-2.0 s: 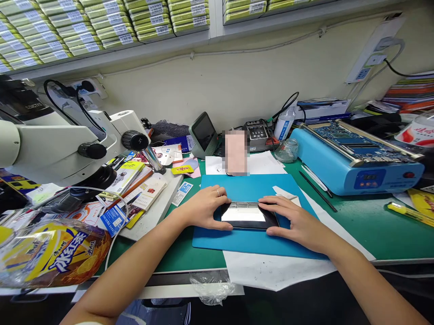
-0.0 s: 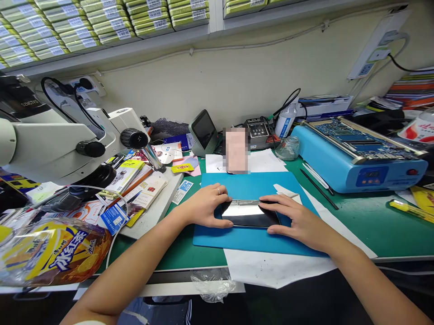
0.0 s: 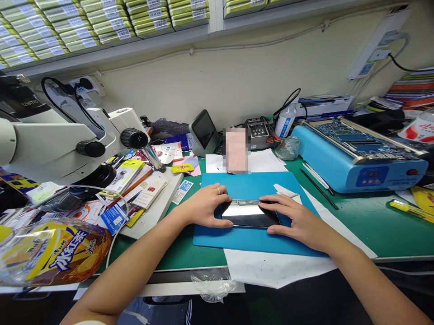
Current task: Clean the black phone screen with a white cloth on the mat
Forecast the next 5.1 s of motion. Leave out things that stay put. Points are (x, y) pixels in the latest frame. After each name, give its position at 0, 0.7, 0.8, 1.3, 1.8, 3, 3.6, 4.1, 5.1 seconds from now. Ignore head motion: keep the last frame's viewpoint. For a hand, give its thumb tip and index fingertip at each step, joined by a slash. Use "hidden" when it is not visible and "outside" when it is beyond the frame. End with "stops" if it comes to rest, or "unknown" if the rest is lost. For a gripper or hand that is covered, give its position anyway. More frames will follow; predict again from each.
small white cleaning cloth: (287, 192) (287, 192) (287, 192) (287, 192) (287, 192) (235, 207) (243, 206) (257, 216) (227, 209)
left hand: (233, 228)/(231, 203) (233, 227)/(231, 204) (233, 228)/(231, 203) (241, 230)/(240, 201) (241, 229)/(240, 202) (236, 233)/(237, 198) (235, 235)/(236, 199) (229, 208)/(234, 201) (226, 196)/(232, 201)
right hand: (266, 227)/(257, 204) (266, 226)/(257, 206) (266, 225)/(258, 206) (266, 226)/(257, 207) (283, 196)/(279, 181) (235, 225)/(232, 215) (237, 233)/(240, 212) (255, 244)/(255, 220) (221, 225)/(222, 210)

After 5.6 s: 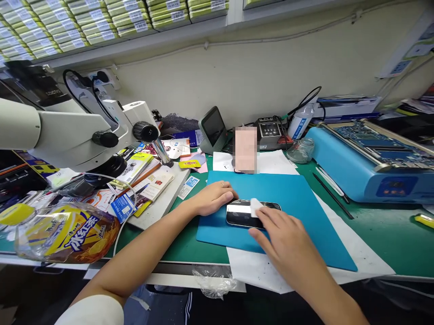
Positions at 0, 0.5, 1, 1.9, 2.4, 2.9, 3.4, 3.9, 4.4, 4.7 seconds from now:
small white cleaning cloth: (256, 208) (252, 216) (233, 210) (259, 217) (229, 211) (260, 203) (268, 214) (273, 223) (275, 219) (267, 200)
left hand: (233, 192)/(239, 200) (233, 193)/(235, 202) (232, 193)/(231, 199) (234, 189)/(229, 200) (227, 180)/(229, 192) (230, 182)/(231, 196) (241, 227)/(243, 201) (239, 231)/(244, 201) stops
right hand: (252, 227)/(253, 212) (251, 237)/(251, 219) (222, 236)/(229, 214) (256, 247)/(257, 222) (221, 235)/(225, 213) (252, 227)/(257, 203) (261, 246)/(264, 215) (267, 259)/(271, 229) (269, 247)/(273, 220) (259, 222)/(265, 199)

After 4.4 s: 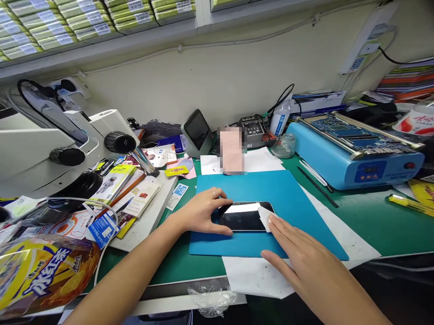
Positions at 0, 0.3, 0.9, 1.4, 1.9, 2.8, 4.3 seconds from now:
small white cleaning cloth: (266, 218) (256, 198) (249, 202) (257, 205) (235, 219) (256, 212) (257, 212)
left hand: (233, 236)/(234, 203) (232, 235)/(234, 202) (232, 234)/(235, 193) (233, 235)/(236, 196) (233, 235)/(236, 197) (231, 235)/(236, 200) (231, 237)/(236, 195)
right hand: (263, 248)/(264, 219) (251, 223)/(255, 197) (235, 228)/(244, 204) (253, 233)/(256, 208) (234, 247)/(234, 222) (260, 243)/(255, 217) (262, 239)/(255, 215)

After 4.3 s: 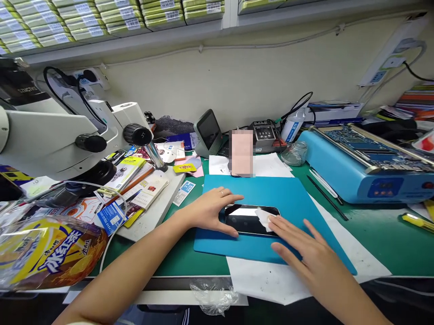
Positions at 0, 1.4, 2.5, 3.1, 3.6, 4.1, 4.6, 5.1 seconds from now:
small white cleaning cloth: (265, 218) (257, 208) (266, 220) (233, 223) (263, 213) (272, 227) (302, 209) (302, 209)
left hand: (238, 240)/(245, 198) (240, 239)/(246, 199) (238, 238)/(242, 203) (238, 213)/(241, 201) (240, 231)/(239, 207) (235, 241)/(238, 206) (235, 239)/(238, 205) (228, 198)/(232, 185)
right hand: (269, 245)/(262, 221) (255, 229)/(253, 209) (269, 252)/(264, 223) (229, 237)/(223, 222) (270, 235)/(262, 215) (292, 242)/(276, 230) (273, 224)/(265, 206) (221, 233)/(223, 211)

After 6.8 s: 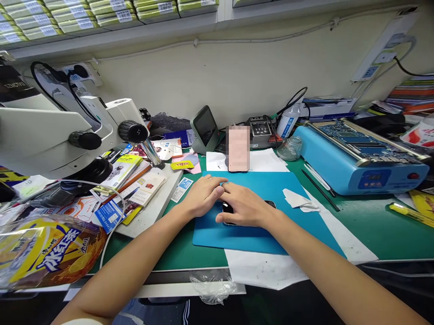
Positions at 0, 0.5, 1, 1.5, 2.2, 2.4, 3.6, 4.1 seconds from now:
clear glass screen protector: (250, 213) (250, 213) (250, 213) (250, 213) (250, 212) (250, 211) (249, 191) (249, 191)
small white cleaning cloth: (299, 200) (299, 200) (299, 200) (299, 200) (299, 200) (299, 200) (294, 199) (272, 216)
left hand: (223, 186)/(228, 183) (223, 187)/(227, 182) (223, 186)/(228, 181) (223, 188)/(229, 179) (223, 194)/(233, 178) (236, 222)/(235, 170) (226, 182)/(232, 185) (223, 181)/(230, 183)
right hand: (214, 221)/(214, 200) (213, 220)/(214, 201) (215, 219)/(213, 199) (218, 219)/(211, 198) (223, 216)/(225, 203) (225, 215)/(226, 202) (296, 202)/(292, 198) (280, 231)/(272, 216)

